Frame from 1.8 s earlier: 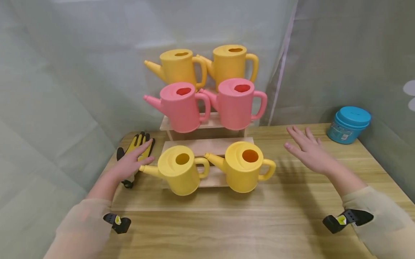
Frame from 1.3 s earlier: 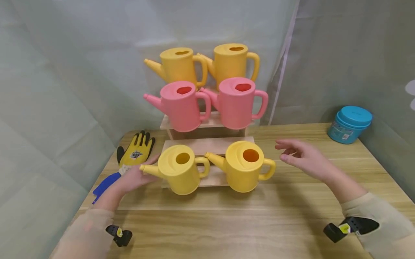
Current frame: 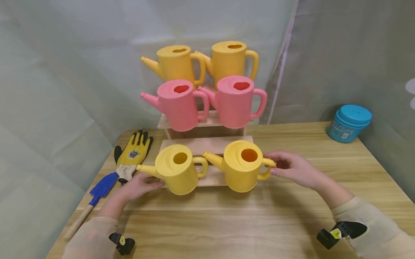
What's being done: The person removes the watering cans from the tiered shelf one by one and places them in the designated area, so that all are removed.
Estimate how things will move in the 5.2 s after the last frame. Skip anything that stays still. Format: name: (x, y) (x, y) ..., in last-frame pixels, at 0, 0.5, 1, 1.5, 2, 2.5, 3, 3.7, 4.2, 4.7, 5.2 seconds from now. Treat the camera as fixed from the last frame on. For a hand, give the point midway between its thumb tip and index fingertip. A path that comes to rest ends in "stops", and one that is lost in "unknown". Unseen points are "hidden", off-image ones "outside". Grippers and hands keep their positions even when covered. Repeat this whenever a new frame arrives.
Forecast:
yellow watering can: (242, 165) (242, 166) (243, 166) (251, 166) (275, 159) (297, 145) (292, 140) (277, 134) (273, 134) (272, 133) (270, 131)
right hand: (260, 164) (259, 166) (259, 163) (269, 162) (295, 153) (320, 142) (314, 137) (295, 131) (289, 132) (287, 132) (283, 132)

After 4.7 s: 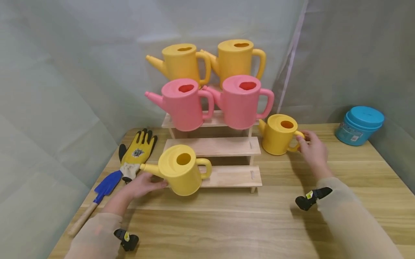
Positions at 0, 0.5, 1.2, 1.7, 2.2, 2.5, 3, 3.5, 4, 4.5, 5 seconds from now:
light yellow watering can: (180, 170) (180, 170) (180, 170) (180, 170) (180, 170) (180, 170) (180, 170) (180, 170) (181, 169) (184, 171) (193, 168)
right hand: (294, 133) (290, 133) (292, 133) (293, 133) (259, 147) (239, 157) (208, 166) (194, 165) (191, 164) (193, 165) (205, 163)

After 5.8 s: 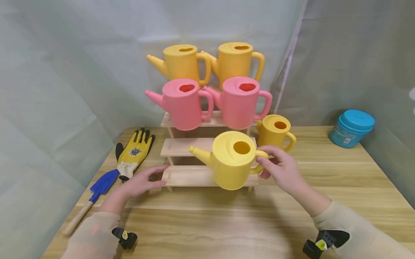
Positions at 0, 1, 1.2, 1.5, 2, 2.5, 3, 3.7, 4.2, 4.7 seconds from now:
light yellow watering can: (231, 160) (309, 134) (319, 131) (324, 128) (324, 127) (316, 132) (311, 136) stops
right hand: (250, 156) (335, 134) (344, 132) (347, 131) (343, 132) (332, 137) (327, 139) (320, 141) stops

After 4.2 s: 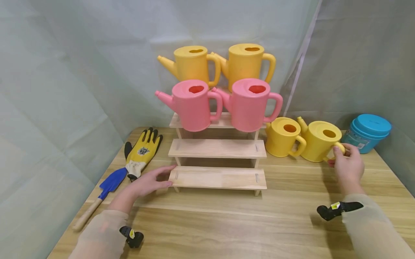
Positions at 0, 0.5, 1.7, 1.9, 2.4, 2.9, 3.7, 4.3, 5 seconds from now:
pink watering can: (249, 105) (249, 105) (249, 105) (249, 105) (249, 105) (249, 105) (249, 106) (261, 107) (288, 118)
right hand: (333, 145) (333, 144) (307, 110) (293, 106) (271, 99) (265, 98) (266, 99) (280, 102) (312, 115)

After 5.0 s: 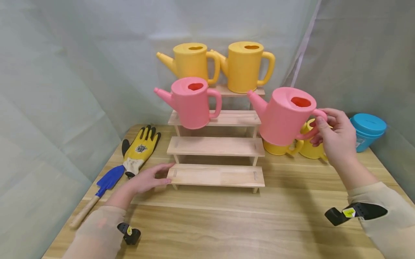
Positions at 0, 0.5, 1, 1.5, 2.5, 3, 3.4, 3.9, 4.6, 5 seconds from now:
pink watering can: (287, 117) (299, 122) (304, 131) (298, 143) (291, 153) (287, 157) (286, 159) stops
right hand: (310, 114) (324, 121) (327, 133) (320, 146) (306, 157) (303, 161) (301, 162) (298, 161) (296, 166) (295, 166)

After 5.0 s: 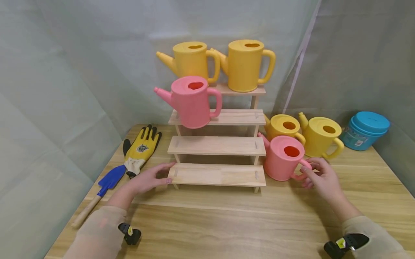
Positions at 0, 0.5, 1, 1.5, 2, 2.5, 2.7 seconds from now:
right hand: (297, 165) (298, 165) (309, 149) (284, 130) (258, 116) (238, 108) (237, 107)

